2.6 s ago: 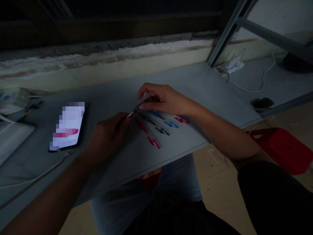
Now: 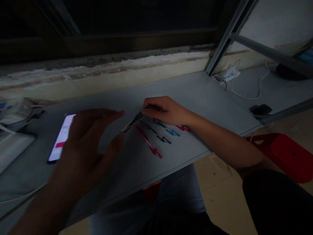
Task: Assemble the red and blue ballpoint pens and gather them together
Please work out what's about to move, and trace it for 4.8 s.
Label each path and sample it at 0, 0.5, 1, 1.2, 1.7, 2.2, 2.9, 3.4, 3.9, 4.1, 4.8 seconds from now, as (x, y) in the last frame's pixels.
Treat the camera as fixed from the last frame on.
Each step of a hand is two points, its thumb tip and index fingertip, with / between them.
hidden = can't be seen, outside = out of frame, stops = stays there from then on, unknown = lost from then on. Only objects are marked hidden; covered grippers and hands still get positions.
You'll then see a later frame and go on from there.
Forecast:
black ballpoint pen: (137, 118) (137, 124) (147, 124) (148, 125) (147, 128) (147, 128) (140, 132) (137, 130) (141, 130) (141, 130) (137, 129)
red ballpoint pen: (149, 142) (149, 142) (149, 142) (149, 142) (149, 142) (149, 142) (149, 142) (149, 142) (153, 140) (152, 141) (142, 134)
black ballpoint pen: (156, 133) (156, 133) (156, 133) (156, 133) (156, 133) (156, 133) (156, 133) (154, 134) (157, 135) (155, 136) (147, 133)
blue ballpoint pen: (166, 128) (166, 128) (166, 128) (166, 128) (166, 128) (166, 128) (166, 128) (162, 133) (163, 134) (159, 137) (151, 136)
red ballpoint pen: (177, 125) (177, 125) (177, 125) (177, 125) (177, 125) (177, 125) (177, 125) (173, 131) (169, 138) (164, 140) (159, 135)
left hand: (122, 132)/(122, 112) (132, 130)/(135, 130) (147, 153)/(153, 147) (147, 156)/(153, 152) (150, 159)/(153, 154) (148, 157)/(155, 158) (147, 150)/(150, 148) (148, 147)/(148, 143) (154, 154)/(158, 131) (155, 155)/(156, 129) (157, 151)/(151, 122)
right hand: (141, 114)/(146, 117) (135, 118)/(153, 121) (136, 110)/(153, 118) (135, 112)/(153, 119) (133, 118)/(153, 122) (133, 122)/(148, 121) (144, 113)/(147, 105) (151, 124)/(149, 119) (158, 132)/(157, 127) (156, 132)/(150, 125) (152, 125)/(140, 117)

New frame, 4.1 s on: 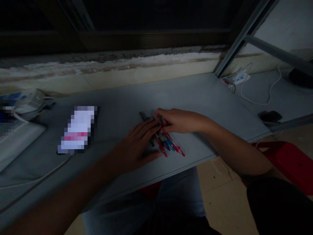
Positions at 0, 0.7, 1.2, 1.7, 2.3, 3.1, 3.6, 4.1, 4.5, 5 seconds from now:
red ballpoint pen: (158, 139) (149, 131) (148, 128) (148, 128) (148, 128) (151, 128) stops
black ballpoint pen: (161, 135) (154, 132) (152, 128) (153, 128) (152, 127) (153, 126) stops
blue ballpoint pen: (165, 136) (158, 135) (159, 132) (158, 133) (154, 127) (156, 126) stops
red ballpoint pen: (172, 140) (166, 134) (164, 130) (162, 127) (158, 123) (164, 118) (167, 122) (160, 119) (153, 118) (150, 117)
left hand: (160, 153)/(162, 128) (162, 150)/(157, 121) (157, 142)/(157, 125) (160, 149)/(159, 130) (157, 141)/(157, 132) (145, 131)/(146, 124) (144, 129)/(147, 133) (140, 124)/(143, 129) (135, 120)/(134, 130) (135, 118)/(129, 133)
right hand: (162, 131)/(156, 123) (158, 123)/(147, 115) (157, 117)/(150, 117) (155, 118)/(148, 112) (152, 117)/(144, 101) (138, 109)/(157, 121) (141, 111)/(163, 123) (143, 117)/(155, 115) (146, 118)/(154, 122) (149, 111)/(154, 115)

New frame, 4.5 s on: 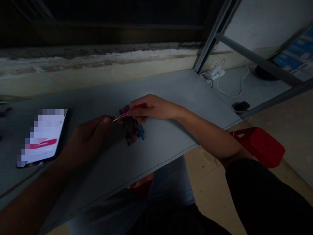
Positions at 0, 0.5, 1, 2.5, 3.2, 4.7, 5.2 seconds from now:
red ballpoint pen: (124, 115) (121, 114) (122, 112) (128, 114) (128, 106) (123, 115) (120, 113)
left hand: (112, 121)/(113, 131) (112, 118)/(108, 135) (111, 118)/(110, 132) (120, 126)/(123, 128) (120, 126)/(121, 123) (116, 120)/(118, 119) (114, 120)/(118, 119)
right hand: (123, 117)/(134, 120) (128, 110)/(134, 113) (129, 109)/(130, 104) (131, 104)/(136, 100) (128, 88)/(131, 85) (128, 100)/(141, 106) (130, 106)/(136, 106)

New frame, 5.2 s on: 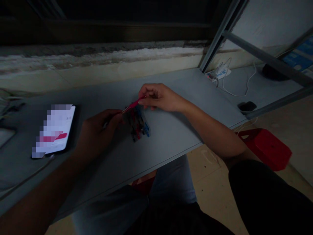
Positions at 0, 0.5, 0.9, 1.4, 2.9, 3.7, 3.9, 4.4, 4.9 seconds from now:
red ballpoint pen: (125, 110) (130, 113) (139, 120) (141, 124) (140, 122) (140, 123) (141, 124) (153, 123) (160, 120)
left hand: (120, 116)/(123, 116) (124, 124)/(126, 115) (140, 144)/(144, 145) (141, 148)/(149, 138) (141, 145)/(146, 144) (144, 143)/(146, 141) (144, 146)/(146, 146) (142, 138)/(144, 129) (142, 137)/(145, 129)
right hand: (135, 103)/(141, 103) (130, 94)/(148, 108) (127, 101)/(144, 110) (127, 108)/(142, 111) (127, 113)/(139, 116) (127, 114)/(140, 117) (127, 116)/(139, 118) (143, 111)/(153, 115) (146, 113)/(145, 110)

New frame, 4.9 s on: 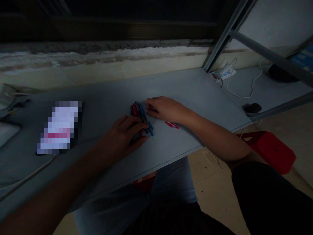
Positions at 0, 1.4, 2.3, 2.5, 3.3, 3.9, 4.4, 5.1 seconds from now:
blue ballpoint pen: (146, 120) (149, 118) (140, 113) (138, 113) (137, 114) (140, 114) (137, 113) (139, 117)
left hand: (146, 136)/(148, 128) (146, 136)/(142, 131) (134, 128)/(134, 122) (130, 125)/(131, 120) (130, 121)/(133, 118) (130, 120)/(134, 119) (127, 120)/(130, 120) (134, 126)/(137, 123)
right hand: (149, 112)/(148, 109) (148, 118)/(143, 117) (131, 125)/(134, 114) (132, 128)/(138, 126) (160, 107)/(154, 103) (157, 107)/(151, 107) (156, 110)/(149, 107) (130, 101)/(154, 119)

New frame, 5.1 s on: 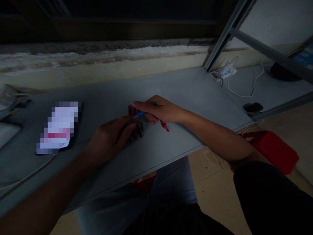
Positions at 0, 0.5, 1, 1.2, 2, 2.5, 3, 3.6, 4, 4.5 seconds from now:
blue ballpoint pen: (137, 117) (140, 122) (139, 122) (137, 117) (132, 114) (131, 111) (132, 111) (136, 106) (137, 105) (138, 116)
left hand: (133, 126)/(136, 123) (133, 128)/(137, 132) (129, 128)/(134, 140) (130, 125)/(134, 129) (127, 120)/(132, 123) (125, 119)/(128, 117) (128, 121)/(131, 122) (132, 124)/(134, 119) (133, 125)/(134, 110) (133, 125)/(135, 115)
right hand: (128, 101)/(153, 119) (127, 117)/(155, 125) (137, 129)/(151, 124) (133, 116)/(145, 118) (138, 112)/(136, 107) (138, 110)/(137, 106) (138, 108)/(136, 104) (138, 101)/(132, 96) (138, 98)/(133, 90) (131, 107)/(148, 111)

